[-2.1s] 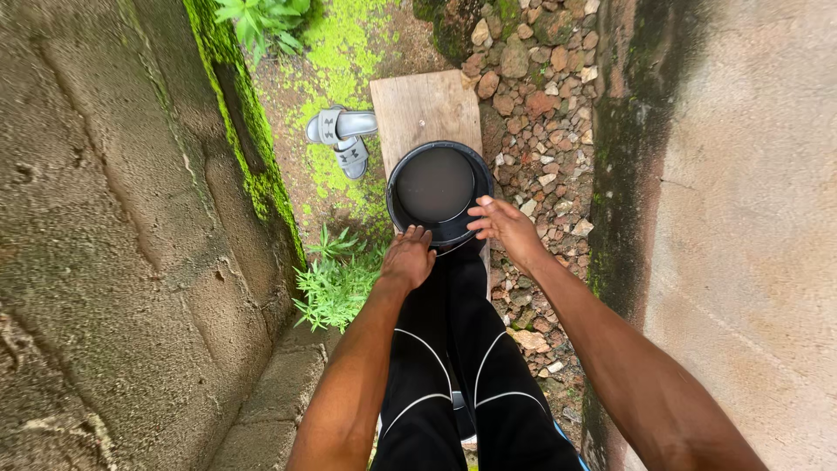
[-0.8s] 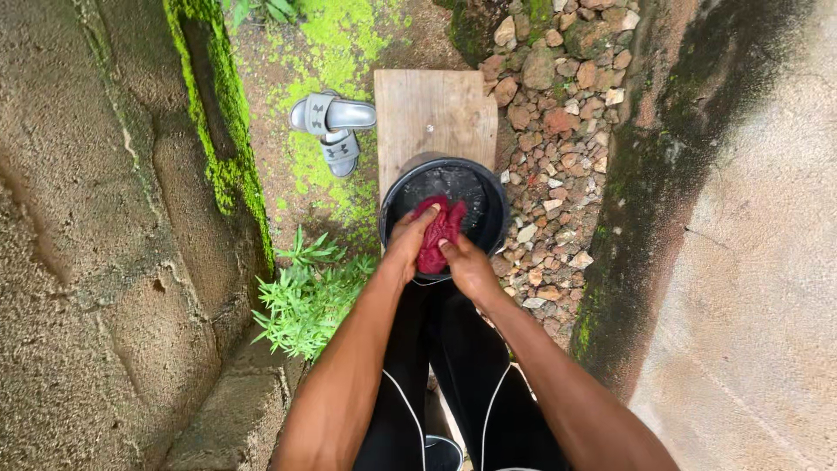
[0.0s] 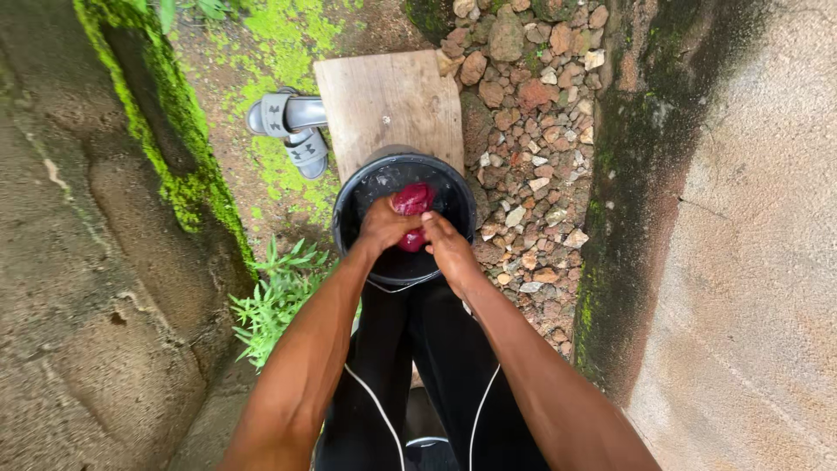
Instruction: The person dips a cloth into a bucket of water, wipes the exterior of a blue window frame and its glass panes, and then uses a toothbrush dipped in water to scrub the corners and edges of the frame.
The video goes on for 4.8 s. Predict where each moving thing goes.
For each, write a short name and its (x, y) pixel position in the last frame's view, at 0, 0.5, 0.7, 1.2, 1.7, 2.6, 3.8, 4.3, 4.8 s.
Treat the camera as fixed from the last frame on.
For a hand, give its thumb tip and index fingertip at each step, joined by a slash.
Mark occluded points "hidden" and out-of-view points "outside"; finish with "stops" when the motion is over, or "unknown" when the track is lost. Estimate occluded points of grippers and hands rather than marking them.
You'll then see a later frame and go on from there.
dark red cloth: (413, 212) (422, 244) (416, 238) (408, 255) (437, 277) hidden hidden hidden hidden
left hand: (425, 218)/(414, 208) (425, 225)/(405, 205) (424, 231)/(404, 186) (414, 207)/(404, 224) (413, 227)/(412, 229) unknown
right hand: (428, 218)/(427, 214) (422, 240)/(408, 234) (407, 272)/(406, 256) (391, 276)/(396, 257) (450, 310)/(455, 278) unknown

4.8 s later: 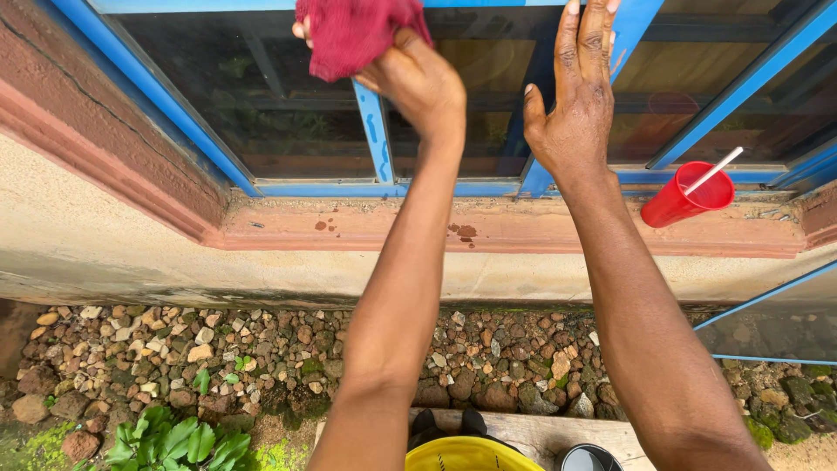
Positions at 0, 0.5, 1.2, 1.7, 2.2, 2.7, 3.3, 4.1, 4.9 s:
dark red cloth: (358, 31) outside (586, 19) (431, 83) (641, 78) outside (440, 177) (464, 102) (538, 101)
left hand: (411, 22)/(392, 9) (498, 36)/outside (559, 56)/(617, 6) (465, 93)/(456, 62) (624, 125)/(672, 80) (646, 9)/outside (413, 191)/(450, 156) (406, 69)/(453, 21) (529, 86)/(558, 63)
right hand: (534, 86)/(577, 5) (589, 92)/(614, 23) (595, 73)/(647, 12) (607, 78)/(622, 32) (696, 86)/(655, 77) (715, 86)/(689, 67) (586, 92)/(640, 51) (585, 93)/(633, 51) (546, 118)/(541, 96)

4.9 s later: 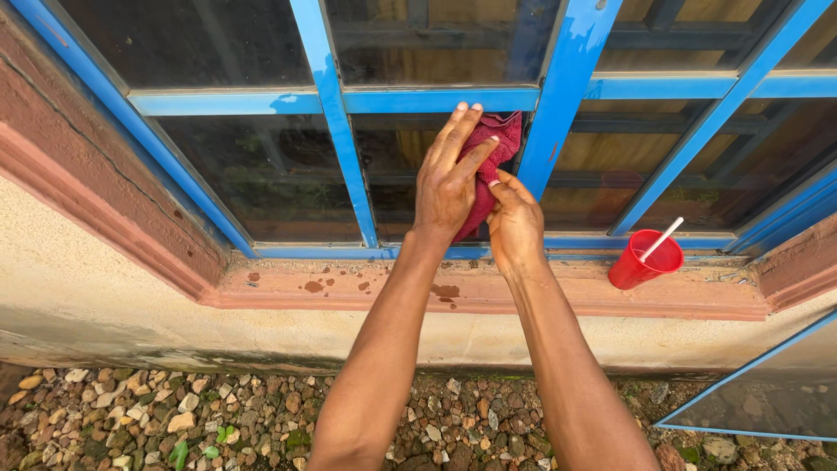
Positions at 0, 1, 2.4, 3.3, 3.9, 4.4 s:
dark red cloth: (487, 167) (453, 235) (365, 187) (311, 221) (376, 118) (477, 190)
left hand: (475, 156)/(495, 139) (439, 215)/(407, 192) (361, 177)/(312, 181) (302, 218)/(289, 221) (421, 118)/(386, 89) (494, 223)/(527, 196)
right hand: (496, 181)/(493, 164) (475, 218)/(473, 193) (485, 162)/(498, 141) (465, 220)/(484, 205) (490, 205)/(510, 191) (552, 197)/(576, 192)

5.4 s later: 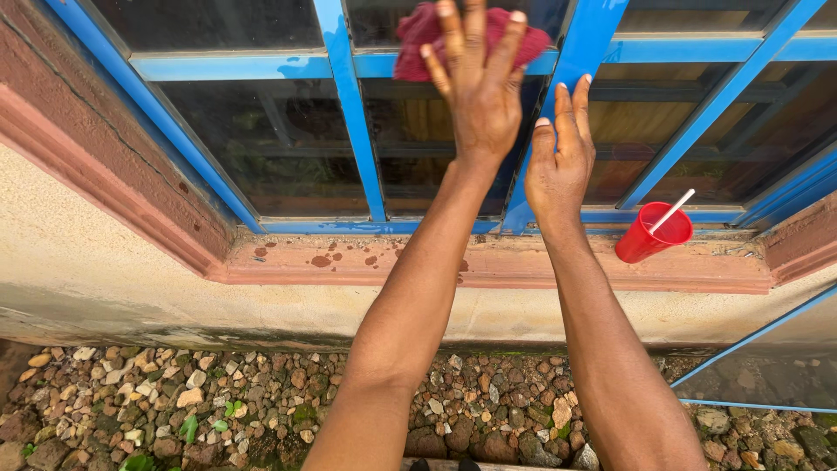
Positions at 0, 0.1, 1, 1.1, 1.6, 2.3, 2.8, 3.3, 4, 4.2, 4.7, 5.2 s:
dark red cloth: (468, 42) (517, 37) (585, 92) (535, 79) (528, 77) (447, 94) (522, 79) (534, 80) (531, 94) (521, 134) (384, 97) (484, 161)
left hand: (521, 54)/(518, 9) (566, 75)/(577, 21) (432, 133)/(404, 76) (436, 135)/(403, 76) (430, 136)/(405, 78) (412, 134)/(389, 88) (403, 131)/(381, 83) (371, 145)/(357, 106) (354, 163)/(356, 123) (348, 170)/(354, 124) (333, 164)/(342, 129) (371, 215)/(385, 206)
right hand: (545, 124)/(562, 84) (556, 103)/(581, 74) (561, 101)/(604, 77) (507, 95)/(539, 63) (508, 100)/(525, 56) (434, 109)/(420, 58) (510, 78)/(544, 41) (510, 89)/(527, 53) (520, 103)/(534, 75) (524, 134)/(556, 113) (365, 110)/(357, 82) (472, 189)/(470, 189)

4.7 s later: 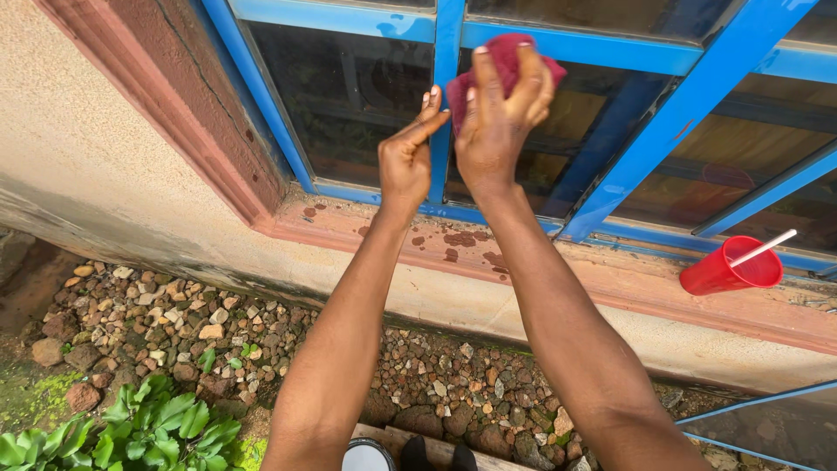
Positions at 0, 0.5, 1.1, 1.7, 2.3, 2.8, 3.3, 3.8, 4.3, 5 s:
dark red cloth: (504, 79) (586, 170) (467, 196) (500, 127) (554, 210) (552, 295) (427, 314) (386, 437) (404, 457) (427, 455)
left hand: (420, 141)/(442, 106) (442, 202)/(460, 196) (445, 212)/(456, 201) (435, 153)/(460, 133) (531, 168)/(535, 165) (548, 268)/(559, 258) (426, 282)/(429, 291) (359, 435)/(372, 431) (403, 461)/(398, 462) (354, 435)/(368, 418)
right hand: (477, 89)/(478, 55) (561, 196)/(560, 196) (473, 192)/(484, 185) (528, 110)/(529, 89) (544, 207)/(551, 180) (541, 297)/(525, 274) (428, 343)/(429, 335) (392, 428)/(387, 427) (416, 455)/(412, 452) (407, 393)/(402, 396)

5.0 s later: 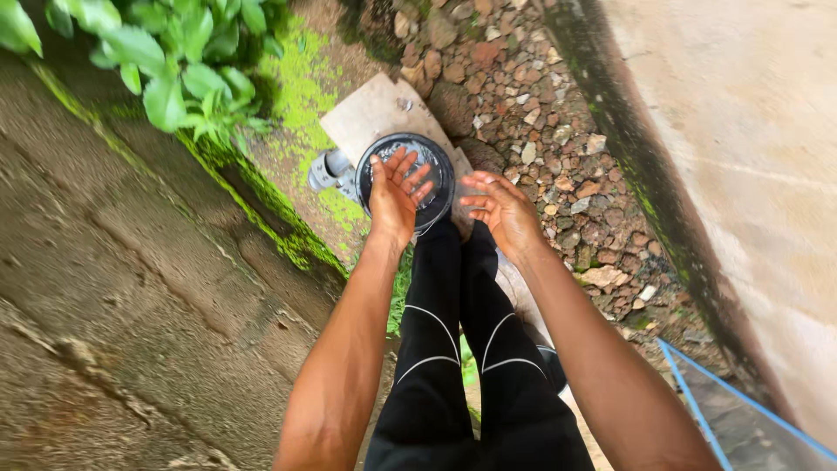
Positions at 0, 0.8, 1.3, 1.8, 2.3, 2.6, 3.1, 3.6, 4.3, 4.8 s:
dark red cloth: (444, 275) outside hidden hidden hidden hidden hidden hidden hidden hidden
right hand: (490, 181)/(476, 175) outside outside unknown

